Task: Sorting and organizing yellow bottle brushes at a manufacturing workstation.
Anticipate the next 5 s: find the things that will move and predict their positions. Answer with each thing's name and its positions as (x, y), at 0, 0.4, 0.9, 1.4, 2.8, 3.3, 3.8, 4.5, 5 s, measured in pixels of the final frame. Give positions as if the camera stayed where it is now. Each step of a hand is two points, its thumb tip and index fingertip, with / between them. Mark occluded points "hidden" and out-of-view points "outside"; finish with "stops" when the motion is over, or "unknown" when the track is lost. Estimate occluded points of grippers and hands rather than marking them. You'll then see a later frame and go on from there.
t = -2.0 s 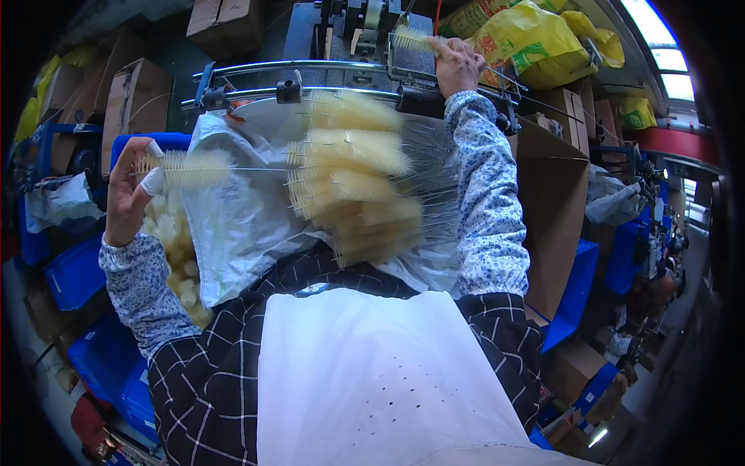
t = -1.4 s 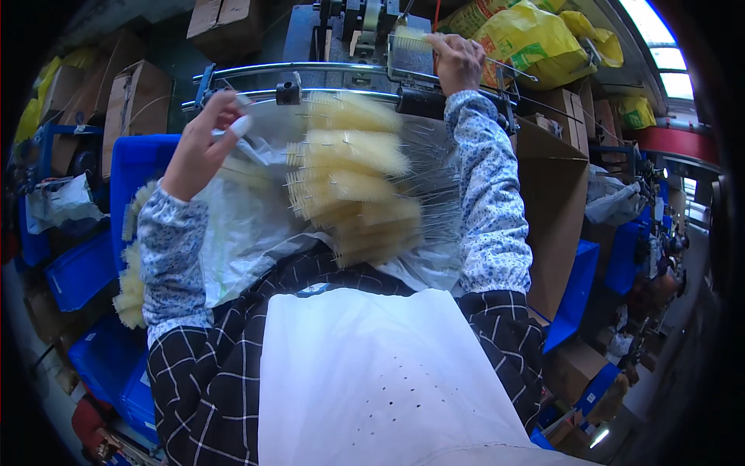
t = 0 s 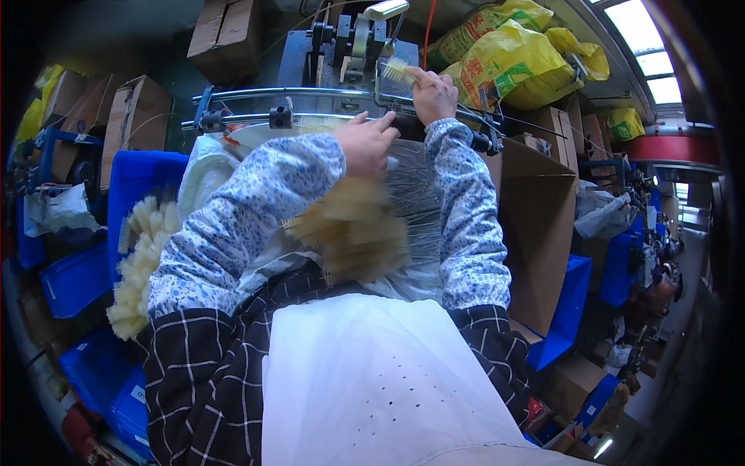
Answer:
yellow bottle brush: (398, 71) (396, 70) (393, 72) (400, 69) (391, 64) (426, 70) (186, 192) (218, 332) hidden
left hand: (392, 156)/(392, 129) (384, 163)/(402, 139) (382, 165)/(404, 144) (381, 165)/(406, 147) (384, 165)/(406, 148) (386, 146)/(403, 107) (188, 244)/(186, 212) (225, 360)/(228, 361) (218, 331)/(220, 327)
right hand: (415, 83)/(410, 73) (412, 80)/(407, 69) (407, 81)/(404, 71) (402, 72)/(397, 67) (409, 68)/(400, 62) (433, 83)/(433, 63) (320, 147)/(307, 107) (395, 177)/(386, 149) (380, 184)/(364, 150)

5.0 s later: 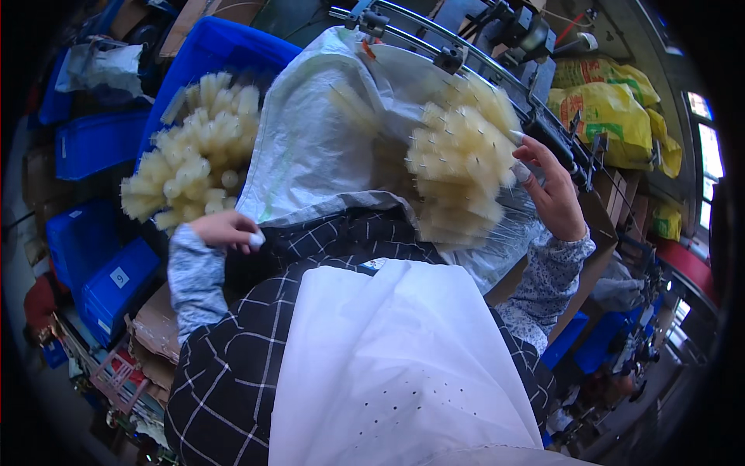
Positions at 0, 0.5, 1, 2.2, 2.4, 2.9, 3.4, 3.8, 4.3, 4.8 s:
yellow bottle brush: (354, 108) (357, 122) (418, 205) (535, 71) (535, 71) (539, 70) (541, 73) (527, 59) (505, 39) (542, 72)
sliding machine carriage with black handle: (549, 137) (549, 137) (549, 137) (549, 137) (549, 137) (549, 137) (545, 133) (527, 116) (499, 97) (536, 131)
left hand: (256, 242)/(257, 238) (322, 109)/(327, 89) (268, 192)/(267, 139) (473, 199)/(497, 146) (476, 200)/(503, 149) (476, 198)/(504, 150) (477, 196)/(505, 150) (479, 199)/(507, 153) (476, 189)/(502, 143) (465, 150)/(493, 113)
right hand: (522, 174)/(523, 139) (531, 193)/(532, 161) (490, 227)/(460, 185) (547, 86)/(542, 73) (547, 85)/(542, 72) (542, 86)/(552, 67) (560, 111)/(572, 103) (547, 94)/(558, 86) (525, 77)/(536, 70) (574, 106)/(572, 101)

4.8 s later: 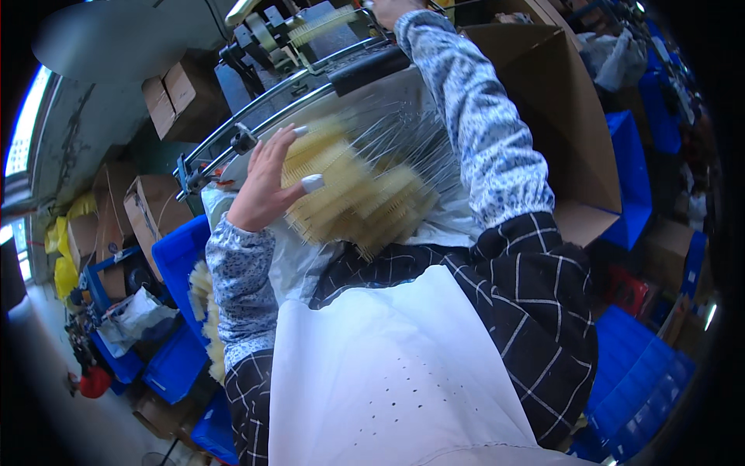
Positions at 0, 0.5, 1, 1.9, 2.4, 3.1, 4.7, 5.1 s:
yellow bottle brush: (325, 24) (339, 51) hidden hidden hidden hidden hidden hidden
bunch of yellow bottle brushes: (353, 192) (353, 192) (360, 195) (359, 209) (369, 214) (452, 233) (536, 167) (493, 140)
left hand: (315, 182)/(301, 132) (336, 133)/(328, 64) (368, 144)/(335, 100) (374, 154)/(364, 133) (401, 168)/(393, 138) (507, 208)/(503, 153) (399, 200)/(383, 174) (387, 199)/(382, 188)
right hand: (371, 8)/(369, 5) (401, 47)/(394, 39) (459, 193)/(445, 195) (438, 159)/(412, 156) (420, 175)/(414, 155) (549, 199)/(542, 159) (497, 171)/(491, 159) (481, 173)/(481, 160)

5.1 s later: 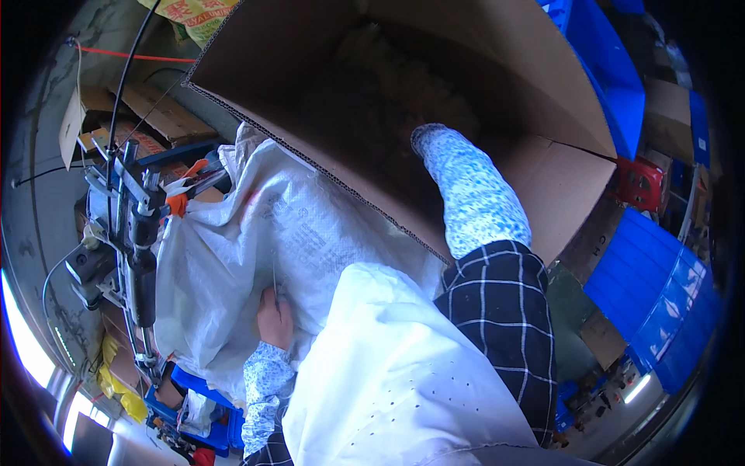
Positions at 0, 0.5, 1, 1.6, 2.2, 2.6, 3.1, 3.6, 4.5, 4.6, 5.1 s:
large bunch of fluffy yellow bottle brushes: hidden (259, 401) (259, 401) (259, 401) (259, 401) (267, 405) (261, 401) (262, 391) (250, 379) (246, 379) (242, 384)
yellow bottle brush: hidden (339, 399) (489, 155) hidden hidden hidden hidden hidden hidden hidden hidden
white woven sack: (285, 239) (285, 239) (285, 239) (285, 239) (228, 336) (239, 402) stops
left hand: (280, 300)/(272, 287) (310, 368)/(321, 349) (308, 334)/(283, 298) (332, 355)/(337, 356) (327, 353)/(330, 370) (308, 356)/(303, 364) (264, 373)/(264, 366) (291, 359)/(286, 372) (263, 353)/(263, 355) (255, 358)/(259, 359) (249, 354)/(253, 353)
right hand: (400, 152)/(394, 134) (351, 343)/(324, 303) (538, 106)/(534, 98) (220, 229)/(190, 234) (308, 356)/(307, 357) (318, 338)/(314, 342) (285, 352)/(282, 346) (259, 352)/(255, 342) (239, 352)/(236, 344) (251, 345)/(246, 336) (259, 349)/(264, 337)

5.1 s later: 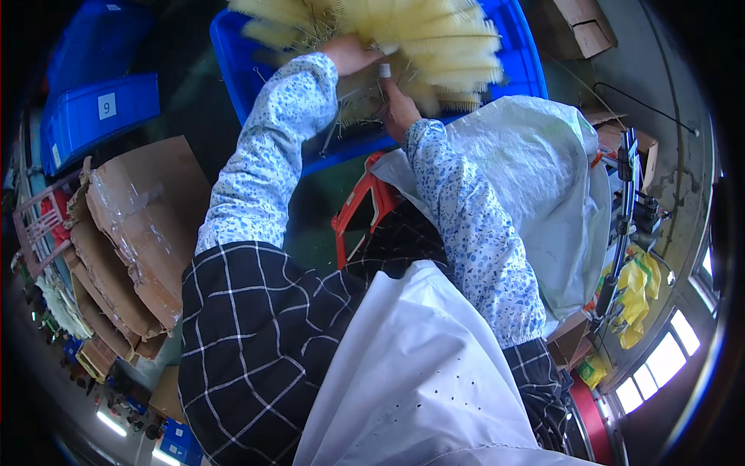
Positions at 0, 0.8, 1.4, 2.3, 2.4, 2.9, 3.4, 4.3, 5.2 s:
large bunch of fluffy yellow bottle brushes: (384, 33) (369, 30) (342, 31) (368, 29) (366, 28) (354, 31) (357, 32) (364, 11) outside
left hand: (375, 55)/(356, 48) (379, 70)/(362, 55) (291, 96)/(306, 102) (297, 52)/(301, 55) (299, 51)/(307, 56) (303, 54)/(321, 66) (311, 68)/(329, 83) (322, 32)/(359, 38) (239, 5)/outside
right hand: (373, 80)/(369, 87) (395, 40)/(393, 52) (399, 42)/(399, 49) (402, 49)/(402, 55) (401, 53)/(399, 58) (368, 67)/(378, 59) (375, 63)/(379, 58) (404, 6)/(408, 8) unknown

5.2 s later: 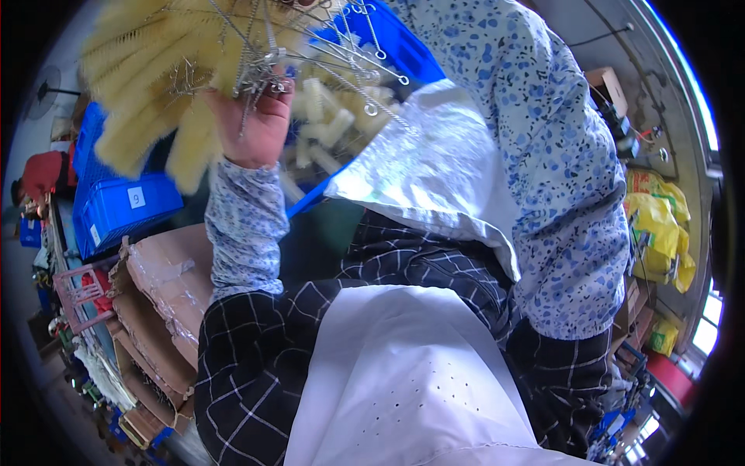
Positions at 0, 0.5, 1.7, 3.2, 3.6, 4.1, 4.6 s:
large bunch of fluffy yellow bottle brushes: (204, 70) (397, 133) (420, 146) (478, 137) (528, 154) (523, 174) (529, 159)
white woven sack: (448, 169) (448, 169) (549, 268) (573, 239) stops
left hand: (203, 90)/(241, 61) (422, 187)/(446, 175) (473, 289)/(486, 260) (453, 62)/(455, 48) (547, 17)/(553, 4) (584, 183)/(601, 183) (586, 182)/(599, 176)
right hand: outside/(295, 9) (483, 140)/(485, 148) (509, 170)/(500, 149) (574, 154)/(572, 140) (554, 255)/(560, 243) (535, 268)/(547, 246) (612, 252)/(615, 235)

